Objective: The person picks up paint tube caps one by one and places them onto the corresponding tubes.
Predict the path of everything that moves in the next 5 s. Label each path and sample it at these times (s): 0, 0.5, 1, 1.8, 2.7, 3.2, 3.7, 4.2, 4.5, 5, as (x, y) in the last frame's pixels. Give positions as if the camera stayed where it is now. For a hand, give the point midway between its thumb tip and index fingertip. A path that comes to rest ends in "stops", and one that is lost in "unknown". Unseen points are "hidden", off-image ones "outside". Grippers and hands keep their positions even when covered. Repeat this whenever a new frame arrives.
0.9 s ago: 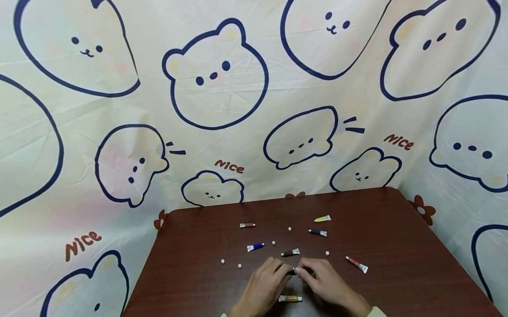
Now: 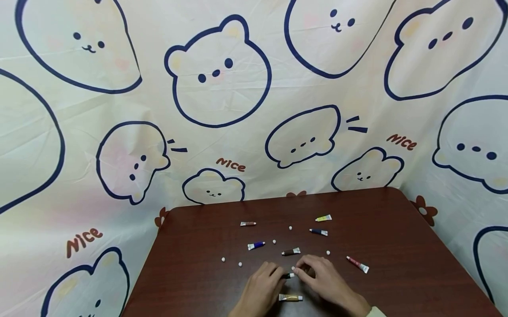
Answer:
black paint tube: (285, 276) (279, 278) (276, 280) (273, 283) (270, 285) (269, 285) stops
small white tube cap: (291, 276) (285, 277) (282, 280) (279, 282) stops
left hand: (279, 277) (273, 279) (269, 281) (266, 283) (263, 286) (263, 286) (252, 274) (236, 261) (228, 255) (223, 256)
right hand: (289, 271) (296, 256) (301, 248) (308, 234) (310, 228) (310, 230) stops

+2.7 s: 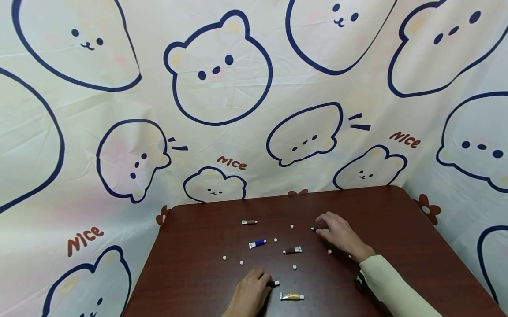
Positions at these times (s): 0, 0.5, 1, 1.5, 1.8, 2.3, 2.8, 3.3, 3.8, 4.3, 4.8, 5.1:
dark navy paint tube: (317, 230) (316, 230) (316, 229) (316, 229) (317, 230) (316, 230) (313, 231) (312, 235) (310, 238) (310, 241) (308, 245) (309, 248)
small white tube cap: (225, 258) (225, 258) (225, 258) hidden hidden hidden (225, 257) (227, 254) (233, 252) (239, 253) (246, 254) (252, 254)
left hand: (264, 285) (265, 285) (253, 273) (237, 260) (229, 254) (224, 255) (220, 258) (221, 255) (228, 252) (235, 253) (241, 254) (247, 254)
right hand: (312, 227) (311, 229) (310, 230) (310, 231) (311, 232) (311, 232) (307, 234) (306, 237) (305, 240) (304, 243) (301, 247) (300, 251)

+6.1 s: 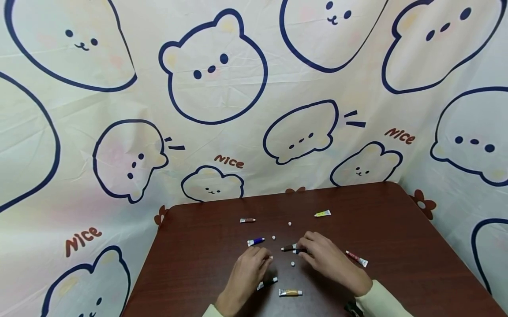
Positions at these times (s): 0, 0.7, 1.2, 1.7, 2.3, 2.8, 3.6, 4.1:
dark navy paint tube: (298, 251) (296, 256) (293, 259) stops
small white tube cap: (271, 257) (279, 260) (283, 260) stops
left hand: (267, 258) (275, 261) (279, 262) stops
right hand: (293, 254) (290, 258) (285, 261) stops

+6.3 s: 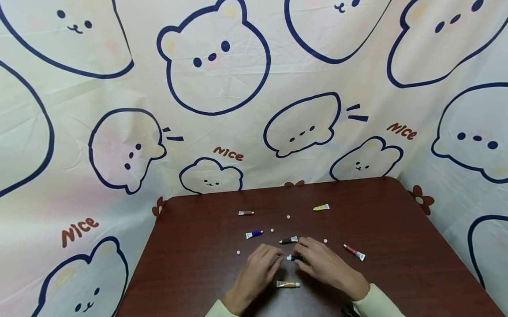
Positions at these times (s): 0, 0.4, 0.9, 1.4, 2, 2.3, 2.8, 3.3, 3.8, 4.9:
dark navy paint tube: (295, 258) (302, 262) (309, 267) (313, 273) (316, 277) (317, 279) stops
small white tube cap: (289, 258) (295, 262) (301, 267) (305, 272) (308, 277) stops
left hand: (279, 256) (272, 252) (266, 247) (262, 239) (257, 232) (255, 231) (254, 230) (254, 230) (254, 232) (258, 235)
right hand: (289, 260) (296, 263) (302, 268) (306, 274) (308, 279) (308, 281) (309, 282) (309, 282) (304, 271) (290, 257)

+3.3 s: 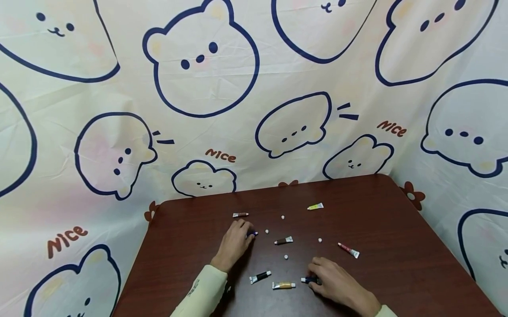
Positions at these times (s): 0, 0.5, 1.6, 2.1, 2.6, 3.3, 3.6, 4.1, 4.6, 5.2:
bright blue paint tube: (252, 232) (253, 232) (256, 236) (260, 239) (261, 241) (264, 244) (266, 245) (268, 247) (272, 249) (275, 249)
left hand: (249, 232) (248, 234) (252, 236) (256, 240) (258, 242) (260, 244) (263, 246) (265, 248) (269, 249) (271, 250)
right hand: (304, 282) (298, 271) (285, 258) (281, 256) (280, 257) (283, 253) stops

